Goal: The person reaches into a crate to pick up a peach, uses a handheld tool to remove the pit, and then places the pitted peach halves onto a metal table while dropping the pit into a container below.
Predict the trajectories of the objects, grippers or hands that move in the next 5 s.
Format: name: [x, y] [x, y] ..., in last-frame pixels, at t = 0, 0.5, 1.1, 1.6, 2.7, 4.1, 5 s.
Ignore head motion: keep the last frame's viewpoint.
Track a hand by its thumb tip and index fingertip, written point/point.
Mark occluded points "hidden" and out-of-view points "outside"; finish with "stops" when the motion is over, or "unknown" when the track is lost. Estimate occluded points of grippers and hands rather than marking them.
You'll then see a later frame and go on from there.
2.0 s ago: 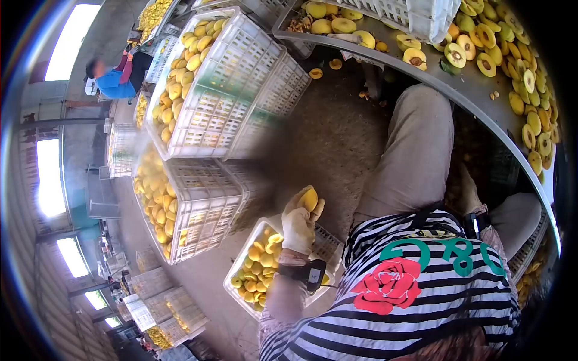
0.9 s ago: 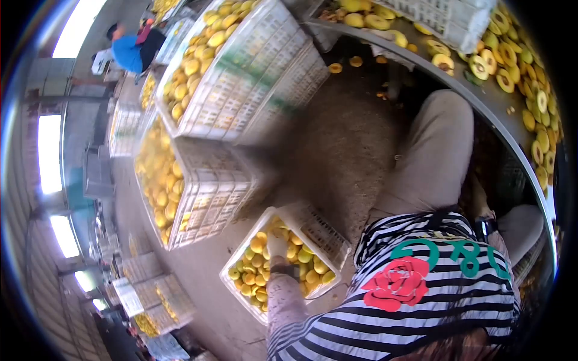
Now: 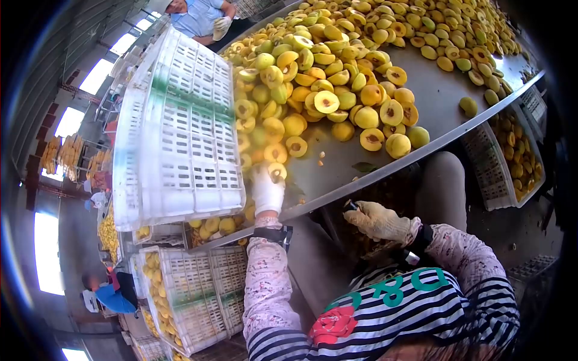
metal pitting tool: [350, 206] [336, 208] [337, 261] [336, 236] [349, 279] [332, 242] [329, 245]
yellow peach half: [277, 171] [314, 219] [310, 234] [324, 228] [316, 233] [321, 232] [323, 229]
left hand: [279, 178]/[268, 163] [285, 207]/[302, 189] [294, 218]/[300, 207] [298, 214]/[309, 203] [297, 212]/[303, 201] [296, 221]/[308, 206] [316, 210]/[333, 200]
right hand: [349, 218]/[353, 223] [325, 218]/[327, 217] [339, 275]/[336, 261] [332, 248]/[334, 244] [355, 289]/[349, 280] [329, 251]/[345, 266] [343, 238]/[354, 260]

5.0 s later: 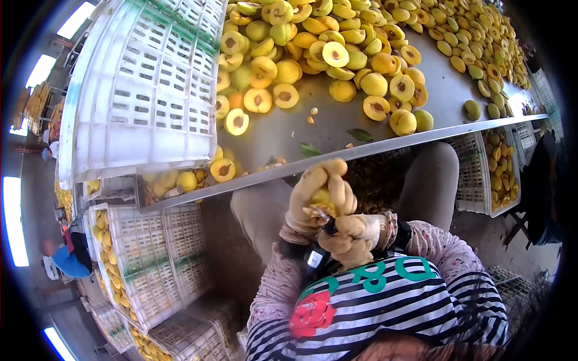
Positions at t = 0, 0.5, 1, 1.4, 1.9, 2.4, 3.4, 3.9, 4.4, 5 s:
metal pitting tool: [327, 222] [334, 196] [331, 205] [351, 190] [327, 176] [326, 232] [320, 208] [328, 203] hidden hidden
yellow peach half: [322, 201] [241, 313] hidden hidden hidden hidden hidden hidden hidden hidden
yellow peach half: [223, 170] [223, 170] [223, 170] [223, 169] [298, 178] [296, 188] [316, 192] [265, 223] hidden hidden
left hand: [317, 175]/[344, 166] [230, 305]/[225, 300] [243, 338]/[236, 339] [227, 168]/[207, 167] [303, 182]/[299, 163] [291, 181]/[294, 166] [302, 167]/[316, 152] [247, 208]/[255, 194] outside [272, 354]/[274, 357]
right hand: [349, 216]/[355, 243] [335, 206]/[340, 224] [332, 215]/[341, 230] [346, 210]/[355, 217] [316, 189]/[320, 165] [324, 247]/[322, 242] [319, 216]/[328, 233] [332, 202]/[334, 229] [327, 216]/[330, 208] [330, 235]/[323, 218]

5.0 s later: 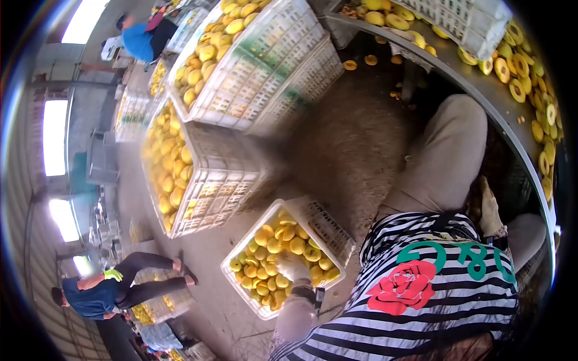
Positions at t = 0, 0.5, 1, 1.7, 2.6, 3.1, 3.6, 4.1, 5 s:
metal pitting tool: hidden [505, 181] [540, 190] [531, 176] [518, 167] [532, 175] [527, 173] [519, 173] [521, 176]
yellow peach half: [486, 64] [486, 64] [489, 75] hidden [534, 154] [548, 166] [543, 165] [530, 163] [528, 171]
left hand: [289, 249]/[283, 253] [356, 158]/[345, 145] [489, 81]/[497, 67] [521, 171]/[534, 158] [540, 137]/[542, 144] unknown
right hand: [473, 195]/[478, 179] [502, 187]/[495, 187] [539, 201]/[529, 197] [524, 183]/[527, 172] [519, 171]/[505, 170] [532, 179]/[521, 171] [527, 176]/[516, 177] [520, 172]/[510, 180] [520, 183]/[512, 202]

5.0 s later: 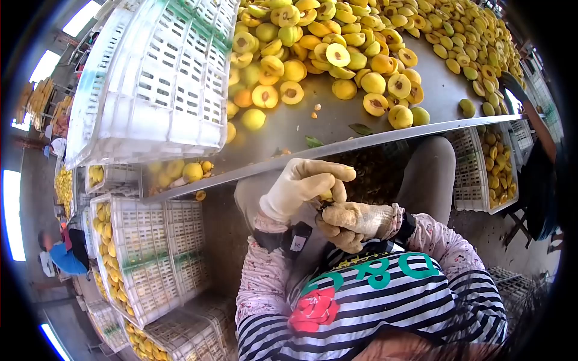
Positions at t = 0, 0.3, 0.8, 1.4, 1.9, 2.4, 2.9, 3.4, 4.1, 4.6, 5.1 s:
metal pitting tool: [323, 206] [322, 212] [326, 212] [316, 189] [300, 183] [301, 176] [339, 188] [399, 142] [325, 189] [331, 191] [334, 198]
yellow peach half: [325, 193] [323, 200] [315, 192] [252, 288] hidden hidden hidden hidden hidden hidden hidden
yellow peach half: [291, 92] [291, 92] [291, 92] [291, 92] [291, 92] [291, 92] [291, 92] [345, 123] [317, 178] [326, 175] [336, 184]
left hand: [330, 177]/[348, 173] [325, 184]/[343, 178] [297, 165]/[306, 153] [233, 282]/[236, 268] outside [277, 356]/[275, 358] [253, 170]/[252, 155] [348, 126]/[345, 105] [289, 159]/[313, 156] [304, 157]/[318, 149] [336, 162]/[350, 159]
right hand: [325, 216]/[334, 235] [320, 221]/[335, 236] [348, 204]/[355, 240] [324, 203]/[329, 208] [301, 185]/[301, 186] [309, 193]/[305, 185] [338, 203]/[342, 206] [388, 156]/[390, 166] [325, 204]/[320, 198] [326, 206]/[322, 209] [331, 207]/[346, 225]

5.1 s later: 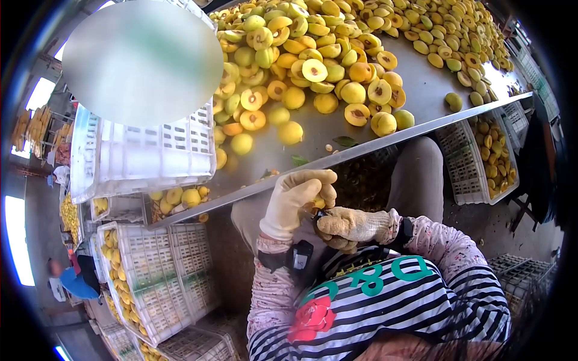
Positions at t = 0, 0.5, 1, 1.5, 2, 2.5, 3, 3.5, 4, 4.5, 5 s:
metal pitting tool: [319, 215] [331, 201] [285, 213] [250, 251] [310, 213] [355, 175] [325, 196] [327, 204] [330, 185] [257, 237] [255, 247]
yellow peach half: [317, 202] [297, 195] hidden hidden hidden hidden hidden hidden hidden hidden hidden
yellow peach half: [290, 133] [290, 133] [290, 133] [290, 133] [290, 133] [306, 155] [313, 185] [320, 186] [290, 220] hidden hidden
left hand: [315, 182]/[330, 176] [281, 171]/[292, 166] [238, 309]/[234, 303] outside [227, 238]/[223, 227] [301, 142]/[306, 133] [291, 165]/[306, 166] [310, 165]/[325, 157] [271, 220]/[278, 207] outside outside
right hand: [316, 223]/[333, 238] [348, 205]/[356, 232] [294, 217]/[300, 235] [256, 255]/[266, 266] [312, 232]/[309, 226] [356, 192]/[358, 203] [322, 208]/[318, 206] [326, 215]/[333, 231] [337, 191]/[342, 216] [266, 239]/[274, 255] [265, 252]/[273, 262]

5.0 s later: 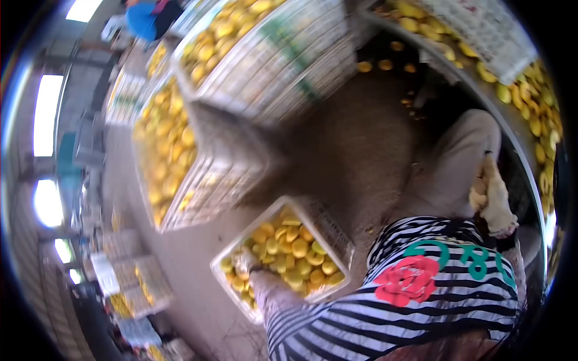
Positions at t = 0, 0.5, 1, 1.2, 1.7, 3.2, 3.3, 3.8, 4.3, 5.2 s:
metal pitting tool: [489, 151] [537, 179] [544, 198] [535, 193] [530, 193] [531, 193] [534, 196] [537, 203] [516, 172] [478, 144]
yellow-green peach half: [504, 94] [504, 94] [535, 144] [533, 173] [533, 179] [539, 187] [542, 187] [532, 183] hidden hidden
left hand: [246, 251]/[236, 250] [514, 126]/[521, 118] [541, 139]/[541, 138] [542, 156]/[542, 158] [544, 165]/[543, 168] [548, 178]/[548, 183] [550, 176]/[551, 179] [539, 167]/[544, 175] [453, 174]/[455, 166] [265, 252]/[254, 252]
right hand: [490, 163]/[481, 174] [533, 185]/[527, 198] [541, 204]/[535, 215] [536, 200]/[524, 206] [533, 195]/[518, 195] [531, 197]/[522, 206] [534, 199]/[526, 215] [542, 216]/[531, 231] [514, 183]/[506, 196] [480, 159]/[470, 173]

